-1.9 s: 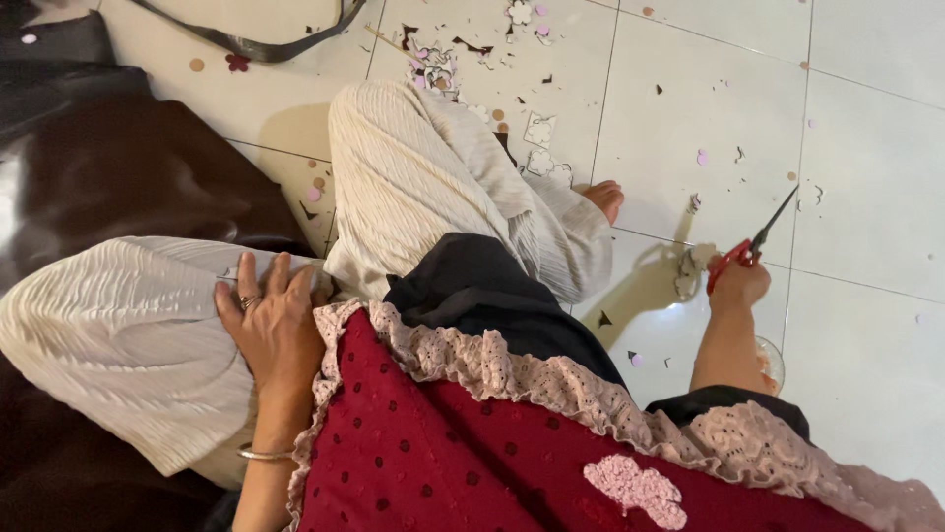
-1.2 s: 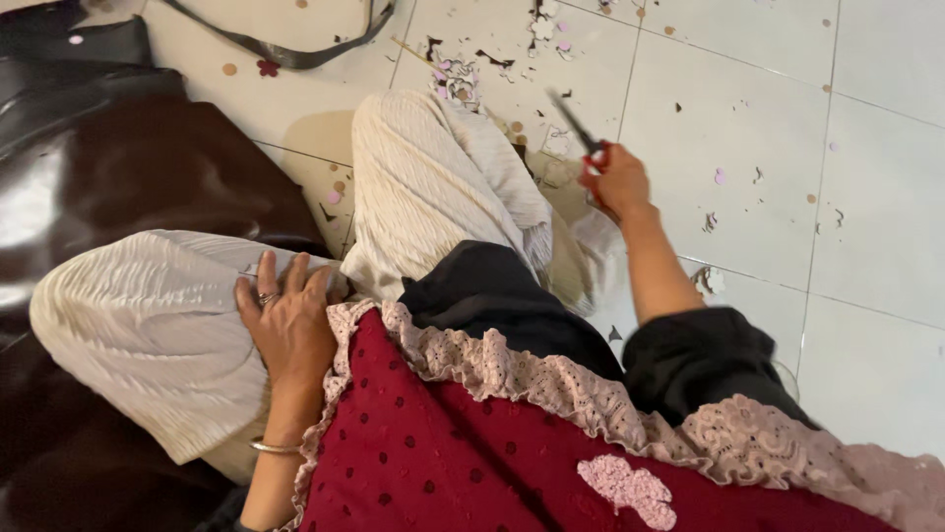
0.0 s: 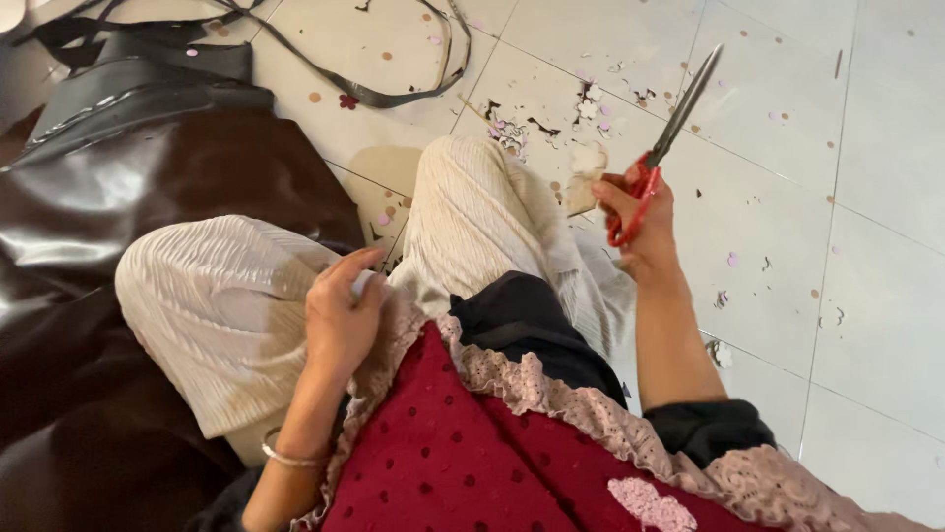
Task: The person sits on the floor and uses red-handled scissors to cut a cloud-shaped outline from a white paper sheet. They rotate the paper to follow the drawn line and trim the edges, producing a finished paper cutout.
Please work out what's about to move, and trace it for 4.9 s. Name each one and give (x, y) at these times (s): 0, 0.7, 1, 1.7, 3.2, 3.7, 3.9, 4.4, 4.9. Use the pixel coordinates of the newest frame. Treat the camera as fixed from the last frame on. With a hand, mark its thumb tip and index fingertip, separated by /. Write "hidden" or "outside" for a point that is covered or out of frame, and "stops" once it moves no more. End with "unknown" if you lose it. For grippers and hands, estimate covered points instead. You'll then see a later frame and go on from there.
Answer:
red-handled scissors: (653, 160) (556, 237) (530, 268) (526, 287) (540, 290) (548, 295) stops
white paper piece with two cloud outlines: (586, 180) (432, 254) (429, 253) (447, 270) (436, 279) (430, 286) stops
left hand: (383, 281)/(383, 252) (450, 249)/(432, 249) (463, 250)/(446, 209) (473, 268)/(462, 235) (470, 279)/(465, 251) (470, 290)/(428, 241) (479, 292)/(422, 237) (490, 297)/(423, 241) (486, 299)/(417, 239)
right hand: (595, 189)/(627, 183) (545, 295)/(520, 270) (537, 335)/(494, 288) (558, 354)/(495, 312) (515, 309)/(537, 322) (610, 348)/(567, 317) (610, 353)/(559, 317) (576, 354)/(550, 317) (538, 327)/(548, 319)

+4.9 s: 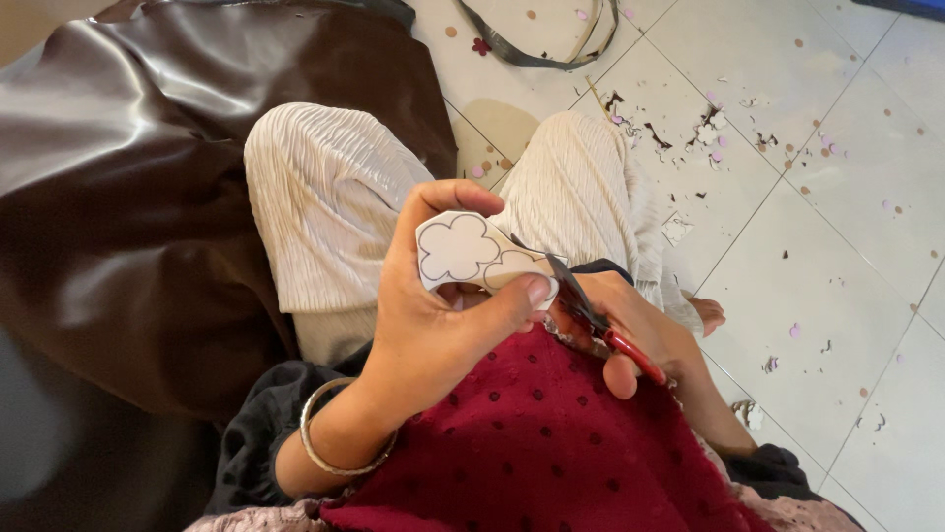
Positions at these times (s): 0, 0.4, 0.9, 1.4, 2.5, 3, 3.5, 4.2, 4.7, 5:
red-handled scissors: (585, 307) (582, 305) (582, 300) (569, 298) (581, 289) (592, 291) (598, 303) (601, 310) (633, 289) (587, 291)
white paper piece with two cloud outlines: (486, 256) (488, 254) (489, 253) (491, 257) (472, 246) (469, 238) (479, 244) (484, 241) (471, 231) (495, 237)
left hand: (541, 285)/(493, 205) (542, 279)/(492, 209) (544, 272)/(496, 220) (533, 261)/(497, 238) (519, 267)/(489, 221) (516, 254)/(484, 209) (521, 259)/(491, 215) (526, 257)/(500, 217) (514, 245)/(484, 216) (525, 244)/(495, 216)
right hand: (565, 333)/(575, 330) (628, 372)/(558, 317) (600, 347)/(558, 312) (614, 355)/(551, 320) (582, 371)/(570, 271) (598, 371)/(599, 307) (612, 378)/(595, 327) (603, 371)/(614, 334) (652, 350)/(592, 309) (620, 352)/(546, 303)

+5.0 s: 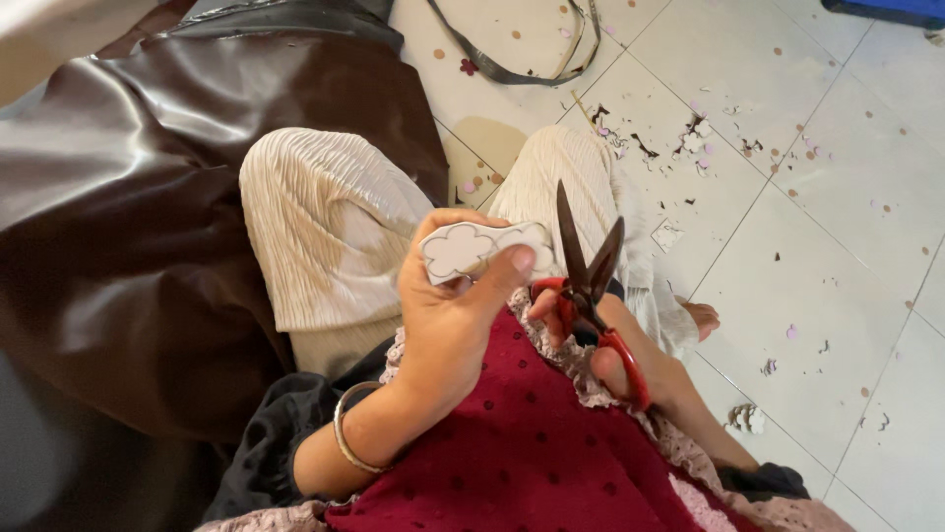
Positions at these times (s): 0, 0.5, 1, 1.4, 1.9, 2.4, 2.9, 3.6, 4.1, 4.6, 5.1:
red-handled scissors: (583, 300) (567, 307) (561, 306) (566, 304) (567, 313) (570, 311) (571, 311) (575, 311) (583, 317) stops
white paper piece with two cloud outlines: (489, 250) (458, 240) (496, 266) (513, 279) (509, 285) (524, 294) (527, 295) (526, 299) (510, 300) (504, 300) (497, 295)
left hand: (518, 256)/(488, 230) (485, 242)/(454, 220) (523, 267)/(499, 247) (536, 280)/(512, 265) (535, 287)/(509, 271) (542, 298)/(515, 289) (543, 299)/(519, 291) (542, 304)/(514, 290) (535, 306)/(510, 280) (536, 309)/(518, 279) (532, 306)/(518, 273)
right hand: (618, 359)/(543, 314) (611, 374)/(561, 355) (584, 358)/(530, 337) (589, 352)/(534, 327) (581, 354)/(540, 329) (578, 337)/(537, 328) (569, 330)/(543, 327) (550, 321)/(544, 322) (565, 344)/(550, 325) (622, 385)/(550, 326) (621, 375)/(555, 335)

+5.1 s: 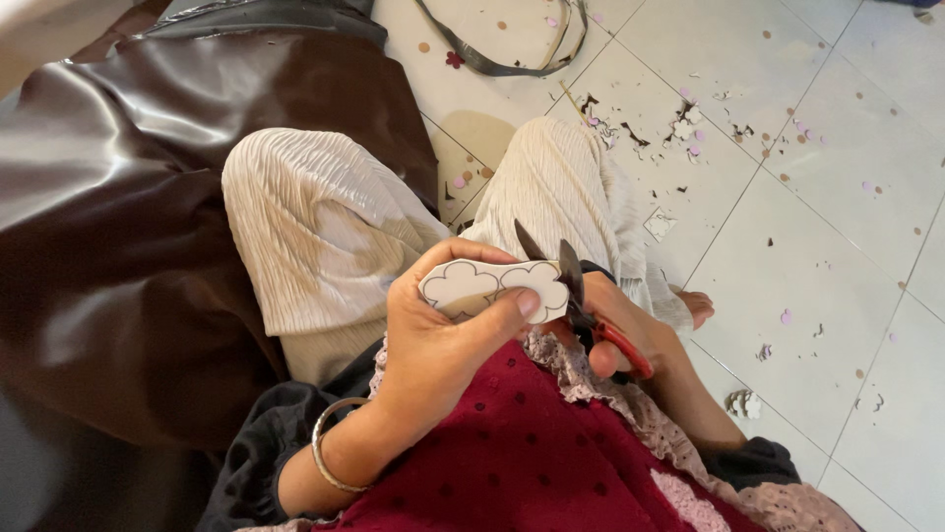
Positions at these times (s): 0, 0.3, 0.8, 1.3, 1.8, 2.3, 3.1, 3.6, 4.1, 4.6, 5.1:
red-handled scissors: (577, 313) (575, 310) (569, 304) (559, 305) (561, 298) (629, 236) (601, 233) (571, 300) (575, 303) (583, 305) (591, 286)
white paper piece with two cloud outlines: (493, 290) (486, 288) (489, 263) (485, 264) (481, 258) (493, 227) (465, 207) (482, 197) (494, 199) (494, 199) (477, 208)
left hand: (528, 299)/(513, 266) (519, 293)/(508, 266) (508, 276)/(489, 247) (526, 280)/(502, 260) (523, 279)/(498, 251) (476, 231)/(496, 216) (483, 223)/(480, 210) (498, 241)/(493, 207) (507, 246)/(498, 213) (506, 246)/(498, 216) (496, 238)/(489, 218)
right hand: (619, 365)/(553, 327) (616, 361)/(567, 326) (606, 354)/(569, 336) (588, 353)/(544, 333) (606, 357)/(576, 339) (557, 281)/(578, 258) (571, 271)/(556, 263) (563, 352)/(572, 324) (569, 361)/(577, 333) (579, 359)/(598, 338) (603, 351)/(578, 318)

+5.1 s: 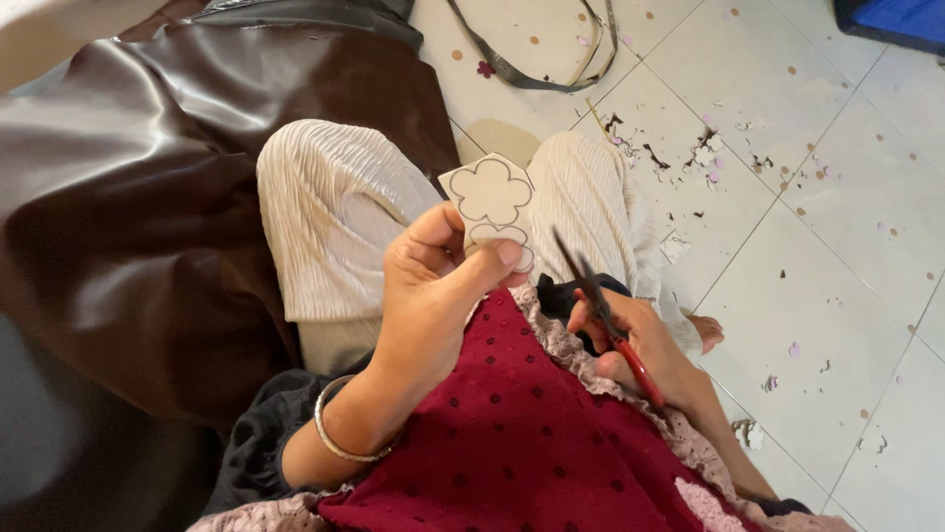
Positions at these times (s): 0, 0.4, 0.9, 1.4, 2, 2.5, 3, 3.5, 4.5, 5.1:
red-handled scissors: (598, 303) (586, 326) (587, 323) (586, 322) (570, 323) (570, 321) (571, 324) (575, 338) (597, 338) (605, 339)
white paper piece with two cloud outlines: (493, 216) (519, 240) (515, 241) (513, 241) (504, 251) (503, 255) (510, 254) (512, 264) (523, 275) (536, 281)
left hand: (510, 247)/(504, 226) (536, 268)/(524, 236) (534, 272)/(521, 241) (528, 272)/(514, 241) (531, 271)/(518, 228) (534, 273)/(521, 240) (527, 267)/(527, 242) (532, 276)/(535, 256) (538, 289)/(544, 270) (545, 299)/(545, 292)
right hand: (606, 369)/(582, 335) (602, 375)/(558, 335) (611, 383)/(572, 351) (601, 379)/(572, 347) (593, 377)/(556, 357) (589, 380)/(572, 365) (585, 381)/(574, 360) (585, 390)/(566, 359) (614, 397)/(605, 359) (622, 404)/(619, 360)

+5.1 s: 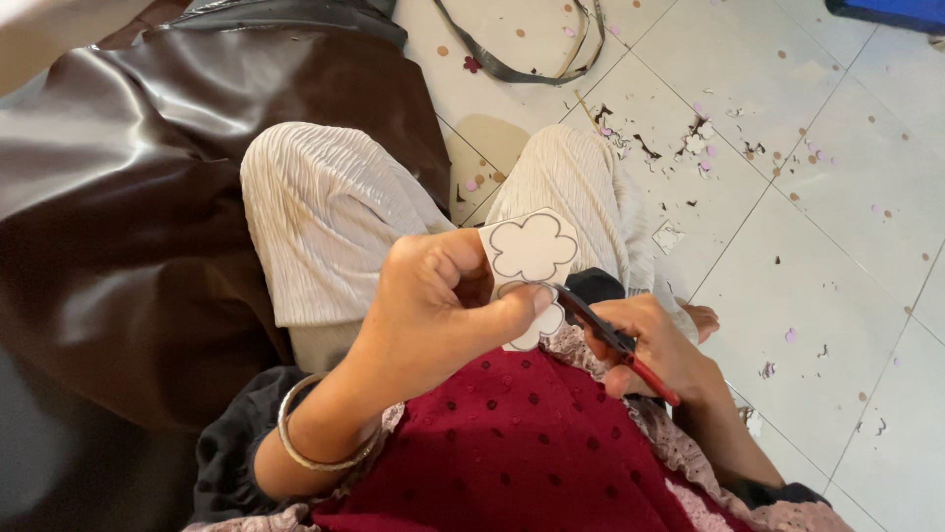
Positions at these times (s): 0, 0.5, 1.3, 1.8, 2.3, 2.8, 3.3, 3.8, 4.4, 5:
red-handled scissors: (602, 331) (602, 332) (595, 323) (589, 327) (587, 326) (586, 324) (587, 323) (593, 322) (591, 317) (585, 313)
white paper piece with two cloud outlines: (530, 276) (542, 282) (558, 252) (561, 264) (561, 268) (551, 271) (556, 274) (562, 282) (567, 282) (549, 256)
left hand: (540, 294)/(539, 287) (545, 295)/(517, 304) (556, 285)/(505, 300) (564, 301)/(555, 306) (572, 303)/(572, 303) (570, 300)/(574, 292) (568, 302)/(571, 298) (569, 309)/(573, 304) (565, 309)/(555, 317) (557, 279)/(547, 293)
right hand: (621, 396)/(618, 352) (614, 389)/(606, 353) (613, 381)/(591, 350) (611, 383)/(576, 347) (610, 377)/(572, 346) (564, 337)/(548, 323) (602, 365)/(572, 329) (609, 376)/(563, 326) (612, 366)/(574, 321) (611, 369)/(570, 332)

